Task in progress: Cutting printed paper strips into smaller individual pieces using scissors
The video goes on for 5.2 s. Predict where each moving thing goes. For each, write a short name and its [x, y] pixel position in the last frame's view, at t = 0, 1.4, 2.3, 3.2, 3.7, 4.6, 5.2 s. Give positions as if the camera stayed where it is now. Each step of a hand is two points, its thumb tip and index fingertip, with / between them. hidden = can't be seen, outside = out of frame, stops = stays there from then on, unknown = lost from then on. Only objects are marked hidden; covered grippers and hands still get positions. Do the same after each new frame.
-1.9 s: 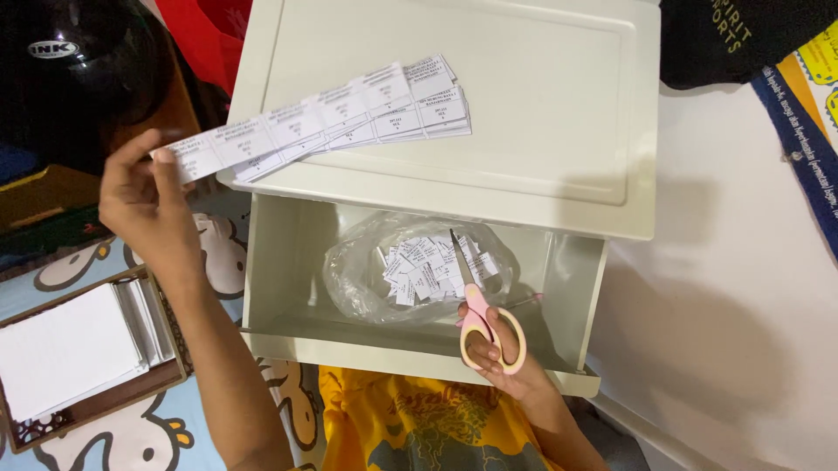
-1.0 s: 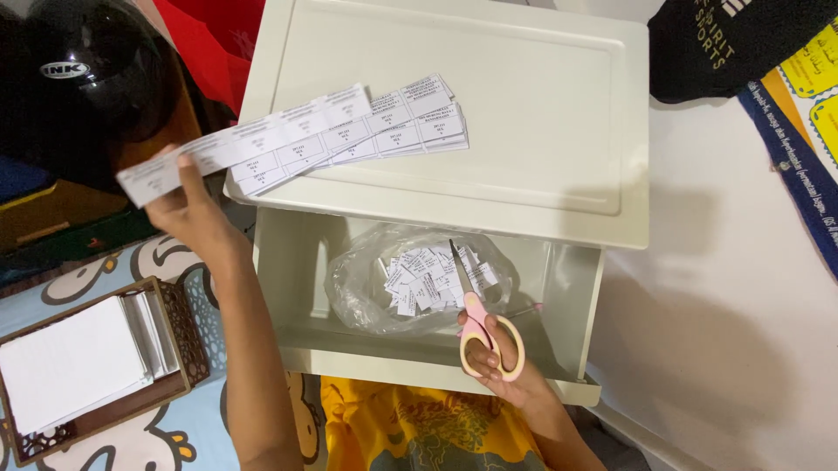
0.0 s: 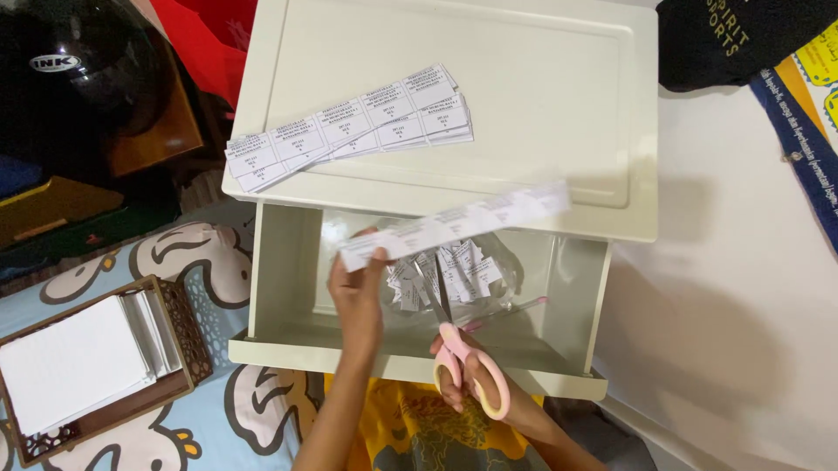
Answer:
pink-handled scissors: [453, 338] [453, 334] [449, 331] [446, 332] [474, 333] [496, 316] [507, 310]
printed paper label strip: [456, 225] [450, 266] [453, 264] [456, 275] [427, 259] [387, 305] [397, 327]
left hand: [382, 252]/[375, 232] [423, 285]/[408, 284] [421, 283]/[405, 281] [420, 284]/[402, 278] [386, 276]/[356, 258] [332, 317]/[300, 262] [337, 307]/[305, 271]
right hand: [474, 357]/[433, 356] [461, 357]/[434, 345] [457, 355]/[434, 348] [452, 355]/[430, 349] [493, 352]/[463, 352] [520, 331]/[464, 326] [509, 330]/[477, 310]

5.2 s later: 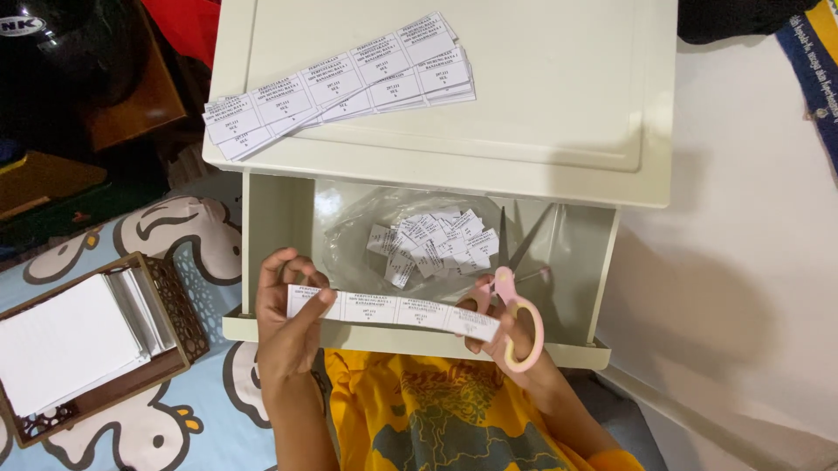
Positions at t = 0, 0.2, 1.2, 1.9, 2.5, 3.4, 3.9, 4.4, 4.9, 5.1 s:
pink-handled scissors: [507, 290] [501, 280] [462, 337] [452, 322] [457, 317] stops
printed paper label strip: [393, 311] [392, 297] [359, 272] [379, 283] [387, 285] [388, 286] [388, 283] [372, 287] stops
left hand: [329, 293]/[294, 255] [322, 288]/[288, 253] [400, 267]/[366, 248] [420, 277]/[386, 260] [425, 280]/[395, 263] stops
right hand: [508, 311]/[476, 291] [471, 309]/[468, 284] [472, 365]/[435, 343] [463, 352]/[430, 315] [467, 344]/[435, 324] [462, 342]/[439, 330] stops

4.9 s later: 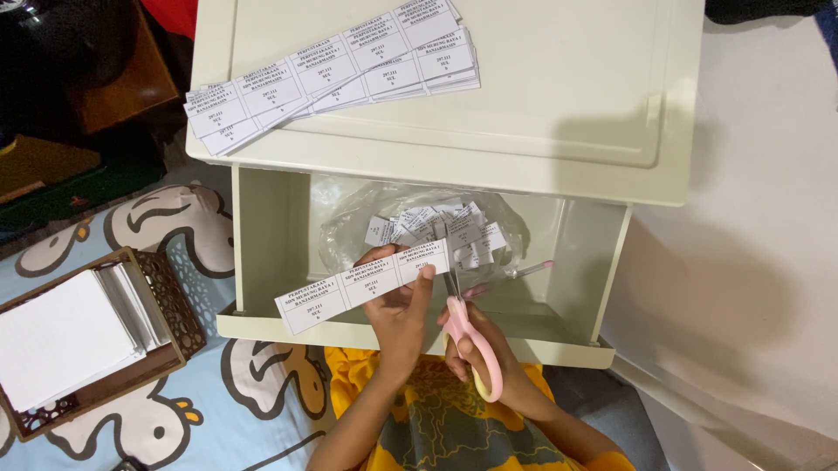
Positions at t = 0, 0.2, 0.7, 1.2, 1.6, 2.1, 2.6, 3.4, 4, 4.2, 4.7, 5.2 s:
printed paper label strip: [364, 284] [365, 285] [364, 283] [362, 280] [354, 281] [379, 262] [413, 266] [417, 266] [417, 264] [397, 271] stops
left hand: [427, 269]/[393, 251] [426, 270]/[394, 253] [426, 270]/[394, 251] [427, 269]/[391, 248] [364, 284]/[370, 249] [391, 263]/[370, 242] [425, 267]/[406, 253] [430, 266]/[411, 255] stops
right hand: [464, 343]/[439, 328] [462, 340]/[440, 328] [457, 340]/[439, 328] [453, 342]/[436, 327] [466, 337]/[442, 325] [479, 352]/[438, 334] [468, 347]/[436, 330] [470, 339]/[441, 325] [470, 338]/[442, 323] [467, 338]/[442, 324] [464, 335]/[441, 323] [458, 333]/[440, 325]

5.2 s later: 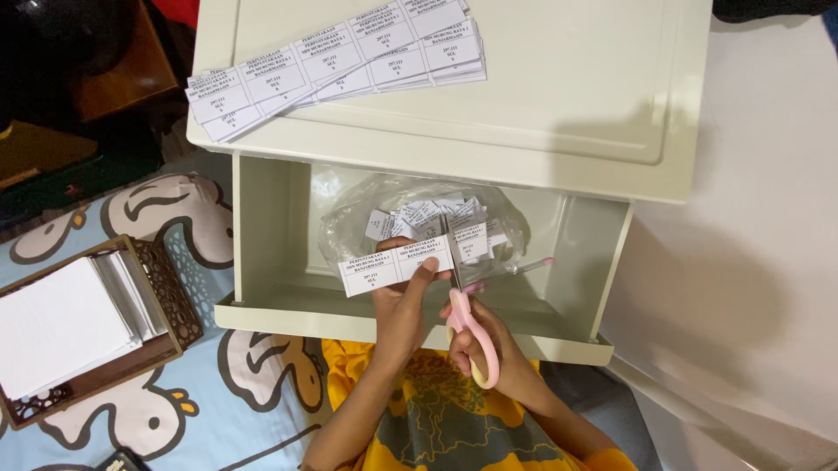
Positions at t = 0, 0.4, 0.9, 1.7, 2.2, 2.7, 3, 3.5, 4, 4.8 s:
printed paper label strip: [395, 266] [396, 266] [384, 264] [384, 266] [385, 267] [385, 266] [384, 265] [390, 258] [390, 261] [412, 261]
left hand: [431, 259]/[414, 249] [431, 260]/[414, 249] [420, 256]/[404, 247] [420, 258]/[399, 248] [421, 259]/[401, 247] [422, 258]/[403, 248] [421, 258]/[403, 249] [400, 260]/[386, 240] [383, 263]/[372, 248] [425, 261]/[408, 252]
right hand: [458, 330]/[440, 322] [458, 334]/[439, 322] [450, 341]/[436, 317] [457, 340]/[439, 323] [453, 337]/[438, 322] [451, 338]/[437, 323] [449, 340]/[437, 324] [451, 337]/[440, 323] [451, 334]/[440, 319] [466, 352]/[440, 332]

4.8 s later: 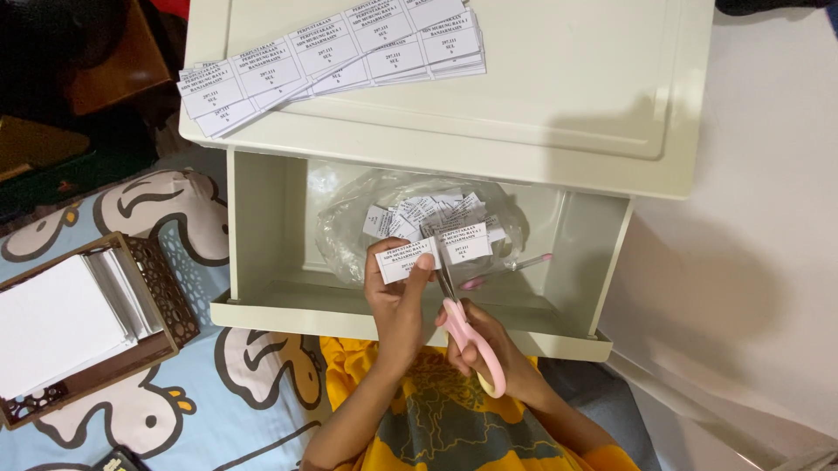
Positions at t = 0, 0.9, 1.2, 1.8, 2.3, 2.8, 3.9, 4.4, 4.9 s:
right hand: [466, 351]/[440, 330] [474, 349]/[442, 326] [472, 346]/[443, 324] [455, 337]/[441, 325] [455, 339]/[440, 324] [460, 348]/[443, 325] [470, 351]/[444, 327] [460, 342]/[444, 325] [454, 339]/[445, 326]

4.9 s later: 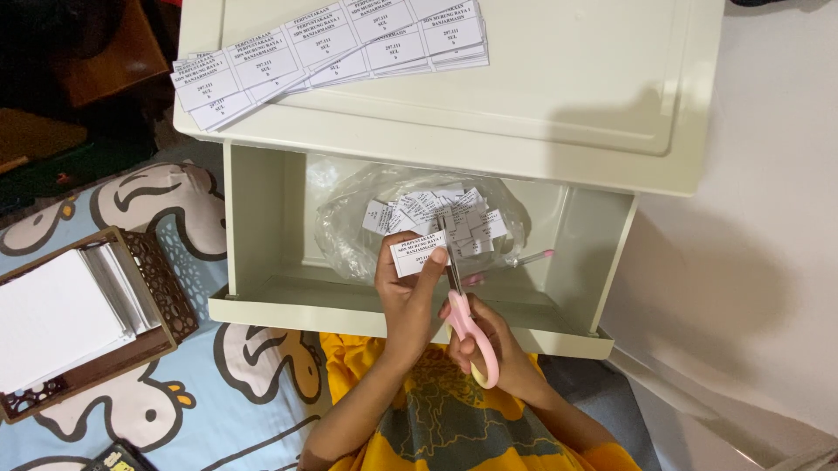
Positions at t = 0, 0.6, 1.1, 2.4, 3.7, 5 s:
printed paper label strip: [419, 254] [419, 254] [407, 240] [410, 261] [416, 265] [417, 263]
left hand: [439, 252]/[421, 248] [438, 251]/[422, 247] [411, 247]/[411, 249] [401, 266]/[406, 249] [409, 270]/[415, 252] [411, 268]/[415, 247]
right hand: [452, 335]/[444, 322] [448, 333]/[440, 321] [493, 347]/[449, 320] [478, 346]/[442, 327] [474, 341]/[442, 322] [455, 325]/[442, 320]

